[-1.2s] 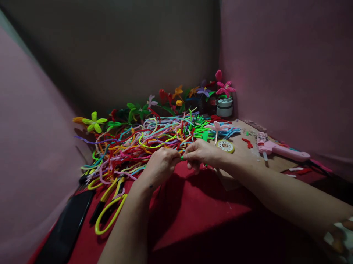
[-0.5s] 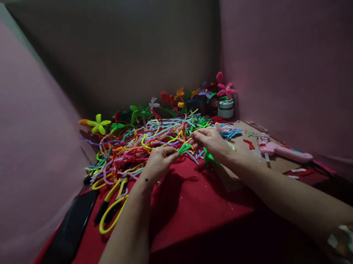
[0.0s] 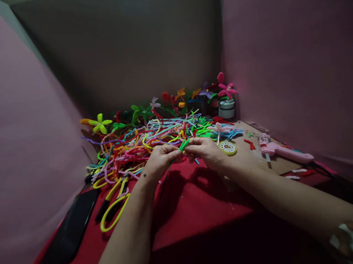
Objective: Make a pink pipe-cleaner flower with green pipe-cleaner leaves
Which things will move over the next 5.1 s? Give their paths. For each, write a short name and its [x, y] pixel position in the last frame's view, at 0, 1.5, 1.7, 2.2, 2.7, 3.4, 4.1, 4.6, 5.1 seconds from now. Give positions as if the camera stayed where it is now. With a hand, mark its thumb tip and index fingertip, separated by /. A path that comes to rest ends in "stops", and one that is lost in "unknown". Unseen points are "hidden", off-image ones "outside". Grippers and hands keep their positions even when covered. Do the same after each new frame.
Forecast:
green pipe-cleaner leaf: [184, 145] [185, 139] [188, 140] [188, 143] [188, 147] [179, 142] [170, 138] [180, 143] [175, 149]
left hand: [183, 153]/[184, 157] [183, 146]/[185, 146] [182, 147]/[185, 148] [186, 156]/[188, 161] [182, 150]/[183, 155] [183, 160]/[185, 166] [182, 144]/[180, 154] [189, 151]/[188, 151] [178, 144]/[175, 149]
right hand: [185, 150]/[186, 151] [185, 146]/[185, 147] [187, 149]/[185, 154] [188, 152]/[187, 154] [194, 150]/[194, 150] [188, 163]/[191, 165] [185, 150]/[188, 155] [185, 160]/[188, 161] [181, 162]/[186, 167]

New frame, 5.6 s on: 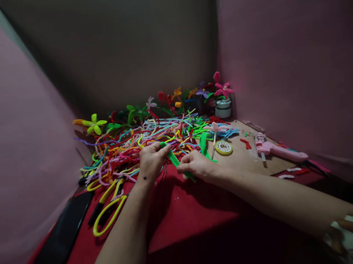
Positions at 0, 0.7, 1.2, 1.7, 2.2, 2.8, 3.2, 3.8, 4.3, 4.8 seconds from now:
green pipe-cleaner leaf: [173, 158] [175, 142] [173, 145] [166, 143] [162, 142] [159, 141] [156, 142] [160, 142] [157, 142] [156, 143]
light pink pipe-cleaner flower: [216, 128] [216, 128] [216, 127] [202, 122] [176, 113] [185, 114] [187, 113] [187, 113] [187, 116] [190, 116]
yellow tape roll: [223, 147] [223, 147] [214, 148] [202, 149] [184, 151] [194, 152] [194, 152] [190, 152] [192, 152] [192, 154]
left hand: [173, 146]/[169, 151] [182, 148]/[178, 153] [181, 148]/[180, 149] [181, 149]/[179, 149] [186, 151]/[183, 153] [181, 148]/[178, 152] [181, 149]/[181, 153] [184, 153]/[182, 153] [181, 150]/[179, 155] [180, 152]/[180, 155]
right hand: [177, 170]/[181, 173] [179, 155]/[181, 164] [214, 138]/[216, 134] unknown

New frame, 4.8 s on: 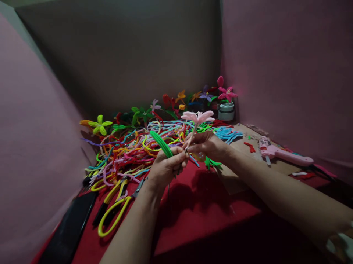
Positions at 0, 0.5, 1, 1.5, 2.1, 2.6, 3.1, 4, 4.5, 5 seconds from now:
green pipe-cleaner leaf: [162, 144] [162, 145] [163, 142] [171, 140] [169, 138] [169, 138] [168, 138] [163, 140] [161, 137] [182, 131]
left hand: [186, 153]/[186, 157] [186, 151]/[186, 156] [181, 151]/[181, 147] [189, 152]/[185, 154] [187, 151]/[186, 154] [187, 152]/[186, 157] [191, 154]/[186, 156] [190, 156]/[187, 160] [180, 149]/[180, 145] [188, 149]/[190, 142]

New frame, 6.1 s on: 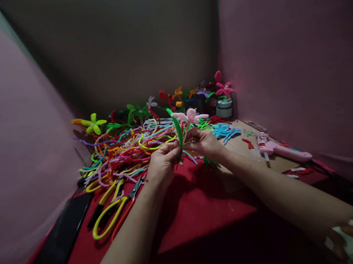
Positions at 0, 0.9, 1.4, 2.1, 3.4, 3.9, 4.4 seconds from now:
green pipe-cleaner leaf: [178, 128] [181, 125] [181, 128] [181, 127] [193, 127] [191, 127] [196, 126]

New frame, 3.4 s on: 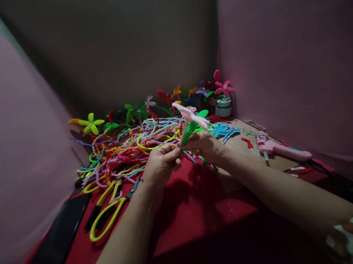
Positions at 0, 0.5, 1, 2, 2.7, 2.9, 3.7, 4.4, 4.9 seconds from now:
green pipe-cleaner leaf: [191, 127] [190, 127] [194, 126] [189, 129] [179, 123] [178, 122] [177, 120] [187, 124] [185, 129]

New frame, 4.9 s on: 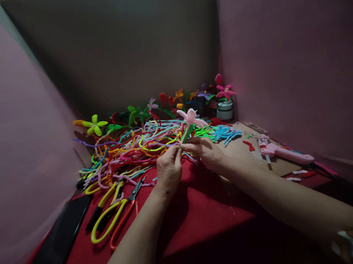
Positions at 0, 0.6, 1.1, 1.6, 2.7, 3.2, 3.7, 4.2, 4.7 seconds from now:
green pipe-cleaner leaf: [188, 131] [193, 126] [198, 127] [185, 125] [178, 124] [182, 128] [183, 127] [188, 124] [185, 124]
light pink pipe-cleaner flower: [191, 118] [185, 113] [191, 115] [190, 117] [188, 114] [191, 118] [190, 113] [186, 113] [180, 112]
right hand: [182, 146]/[184, 150] [185, 147]/[179, 145] [185, 146]/[181, 145] [180, 148]/[177, 147] [185, 144]/[183, 144] [183, 146]/[180, 148] [183, 147]/[173, 147] [180, 141]/[177, 145] [181, 144]/[177, 149]

